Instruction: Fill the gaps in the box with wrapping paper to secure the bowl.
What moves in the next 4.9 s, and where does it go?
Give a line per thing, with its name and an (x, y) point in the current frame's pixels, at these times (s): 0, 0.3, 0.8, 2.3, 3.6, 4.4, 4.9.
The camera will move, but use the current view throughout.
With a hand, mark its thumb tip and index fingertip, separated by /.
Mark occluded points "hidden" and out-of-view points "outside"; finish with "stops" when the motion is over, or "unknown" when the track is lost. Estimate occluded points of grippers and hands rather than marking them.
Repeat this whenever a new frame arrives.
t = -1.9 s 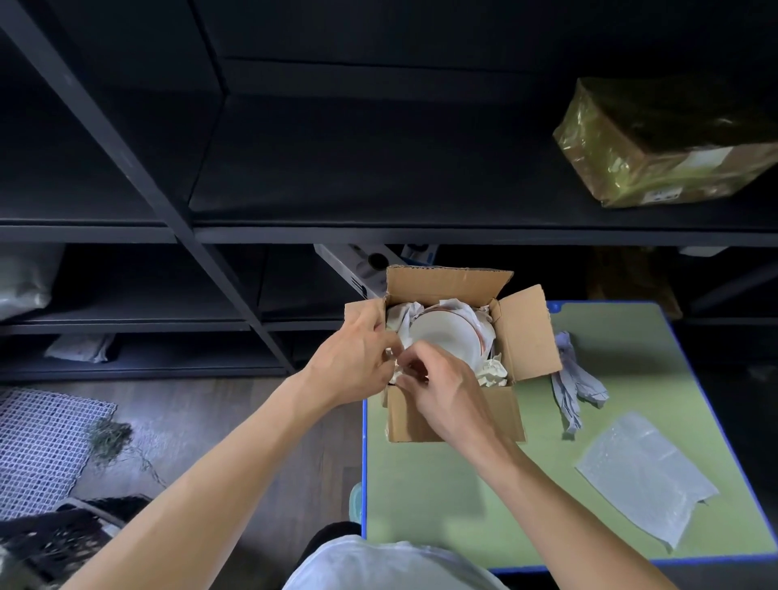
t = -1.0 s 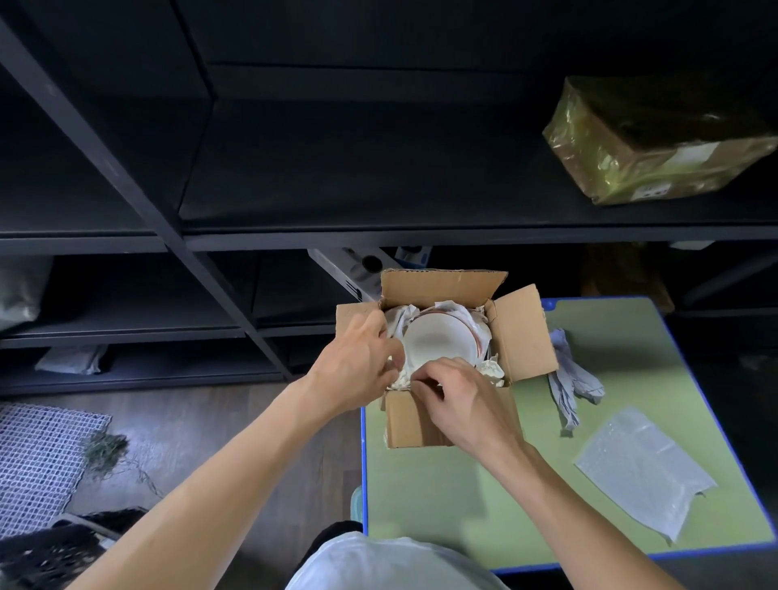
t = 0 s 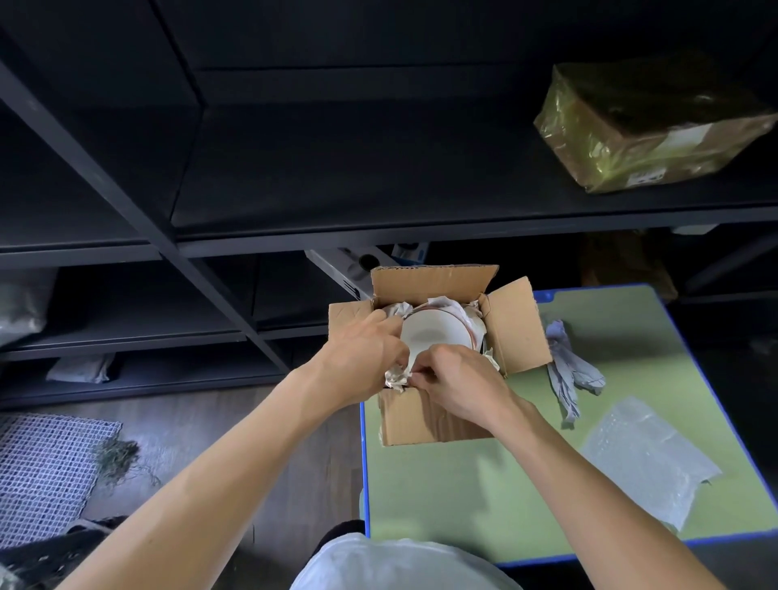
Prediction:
left hand: (387, 362)/(410, 361) (387, 369)/(411, 365) (390, 366)/(407, 368) (402, 389)/(392, 383) (405, 392)/(390, 395) (578, 416)/(568, 412) (552, 389)/(557, 358)
right hand: (416, 370)/(418, 382) (414, 367)/(415, 376) (418, 367)/(418, 376) (400, 389)/(409, 393) (445, 401)/(427, 386) (578, 407)/(574, 396) (580, 397)/(580, 383)

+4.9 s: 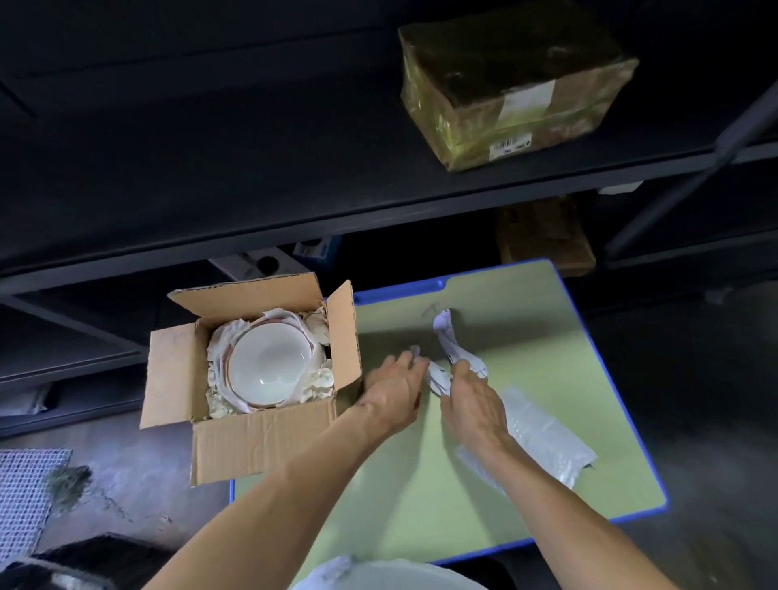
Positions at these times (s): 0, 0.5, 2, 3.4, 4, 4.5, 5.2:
crumpled white paper strip: (436, 377) (450, 382) (320, 344) (326, 359) (330, 362) (328, 357) (318, 352)
left hand: (416, 391)/(426, 356) (432, 380)/(427, 379) (293, 315)/(320, 319) (305, 320)/(308, 327) (323, 370)/(315, 329) (308, 377)/(315, 338) (292, 395)/(296, 395)
right hand: (455, 393)/(458, 378) (469, 389)/(461, 371) (313, 383)/(314, 371) (307, 408)/(303, 398) (290, 405)/(299, 405) (286, 409)/(296, 415) (310, 411)/(316, 416)

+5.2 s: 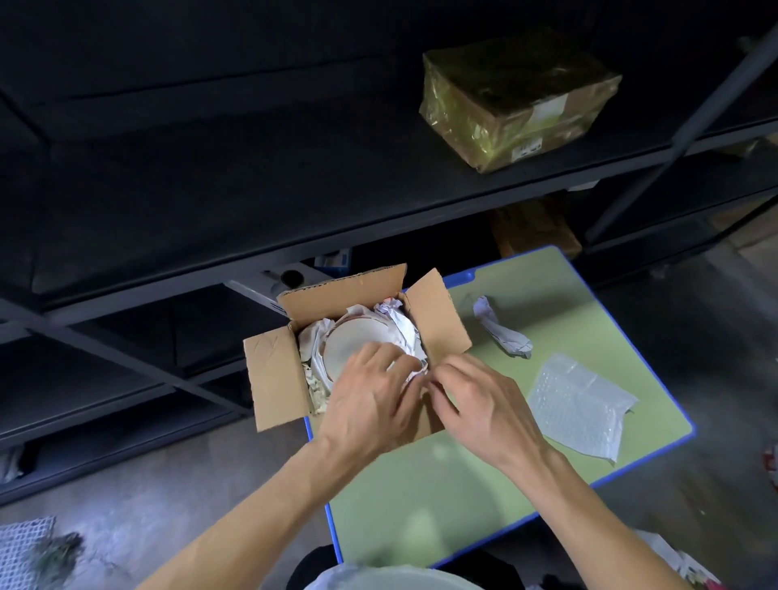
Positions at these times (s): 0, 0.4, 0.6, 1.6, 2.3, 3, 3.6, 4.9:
crumpled white paper strip: (410, 338) (400, 323) stops
crumpled white paper strip: (501, 332) (501, 332) (501, 332) (494, 341) (420, 353) (310, 368) (320, 369) (322, 368)
left hand: (418, 371)/(413, 373) (494, 403)/(489, 405) (507, 390)/(500, 381) (513, 366)/(504, 347) (420, 376)/(433, 352) (307, 360)/(301, 387) (320, 402)/(318, 414) (324, 381)/(319, 372)
right hand: (435, 383)/(437, 388) (499, 384)/(493, 383) (531, 370)/(519, 357) (516, 385)/(511, 359) (445, 342)/(447, 336) (319, 337)/(304, 346) (318, 334)/(312, 343) (346, 349)/(321, 325)

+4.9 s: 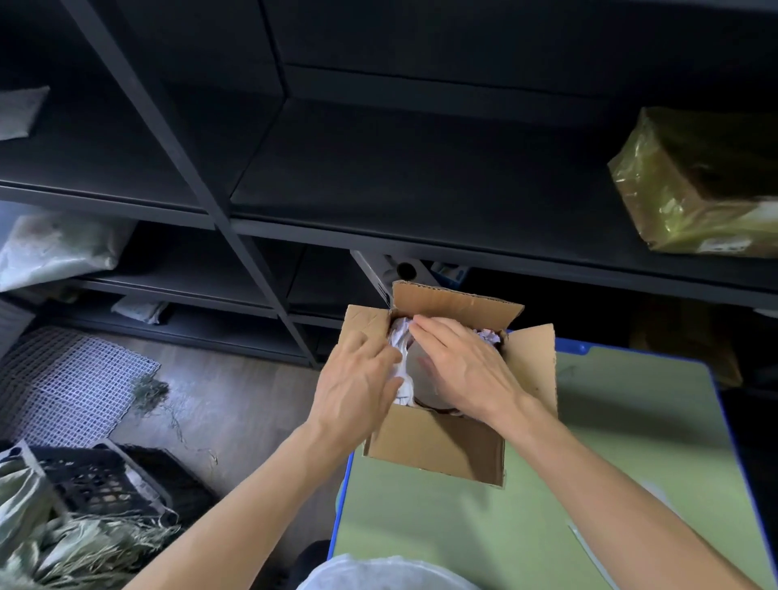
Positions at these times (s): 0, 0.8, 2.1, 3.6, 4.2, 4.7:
crumpled white paper strip: (489, 338) (486, 374) (491, 385) (517, 392) (498, 357) (487, 344)
left hand: (399, 375)/(398, 364) (411, 382)/(413, 309) (495, 380)/(500, 350) (629, 520)/(607, 518) (405, 375)/(407, 372) (408, 365)/(405, 324)
right hand: (430, 357)/(418, 325) (490, 411)/(491, 352) (494, 411)/(491, 418) (625, 520)/(609, 520) (471, 396)/(461, 393) (415, 391)/(438, 330)

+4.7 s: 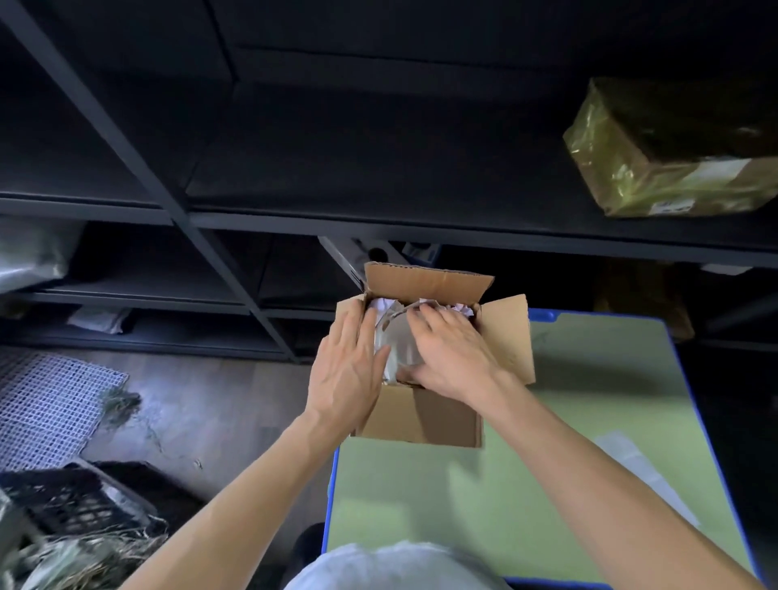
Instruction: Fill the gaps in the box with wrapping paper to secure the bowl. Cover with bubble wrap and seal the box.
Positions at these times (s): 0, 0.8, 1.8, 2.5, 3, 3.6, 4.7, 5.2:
crumpled white paper strip: (462, 313) (462, 313) (460, 332) (461, 345) (467, 346) (486, 352) stops
bubble wrap sheet: (639, 480) (639, 480) (639, 480) (639, 480) (639, 480) (639, 480) (603, 480) (542, 405)
left hand: (386, 345)/(380, 304) (371, 341)/(355, 304) (372, 345)/(378, 307) (387, 377)/(386, 302) (397, 359)/(398, 307) (588, 467)/(580, 464) (609, 451)/(581, 443) (529, 355)/(494, 378)
right hand: (395, 370)/(413, 308) (399, 367)/(410, 313) (447, 366)/(450, 313) (466, 375)/(462, 315) (477, 369)/(465, 327) (594, 447)/(590, 435) (670, 478)/(683, 487) (590, 377)/(595, 375)

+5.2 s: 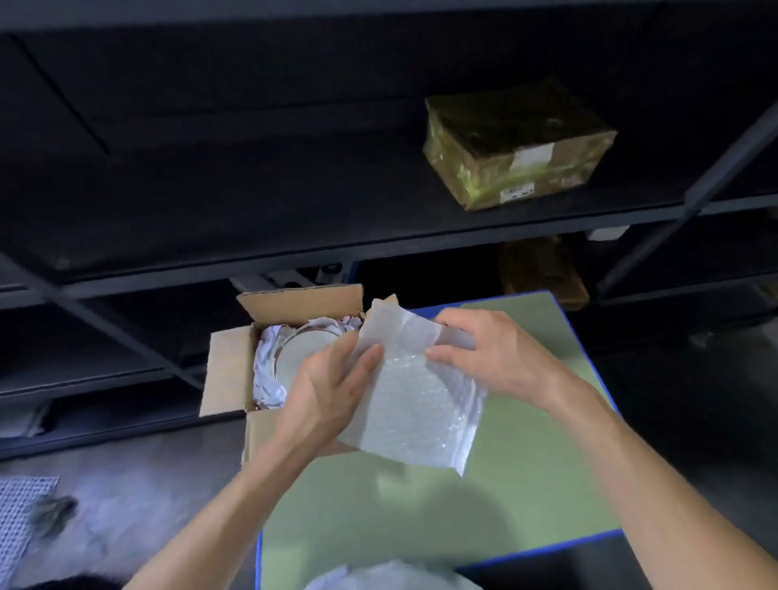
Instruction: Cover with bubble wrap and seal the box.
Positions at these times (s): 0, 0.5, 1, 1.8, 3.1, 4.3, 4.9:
bubble wrap sheet: (416, 389) (295, 339) (277, 345) (316, 367) (310, 366) (315, 361) (314, 360)
left hand: (376, 345)/(350, 374) (232, 325)/(244, 333) (231, 351)/(225, 355) (273, 379)/(272, 353) (293, 396)/(287, 352) (277, 404)/(289, 352) (275, 396)/(286, 346)
right hand: (429, 352)/(436, 349) (318, 312)/(298, 310) (305, 336)/(306, 332) (351, 347)/(340, 339) (307, 392)/(321, 351) (350, 389)/(340, 363) (352, 380)/(335, 356)

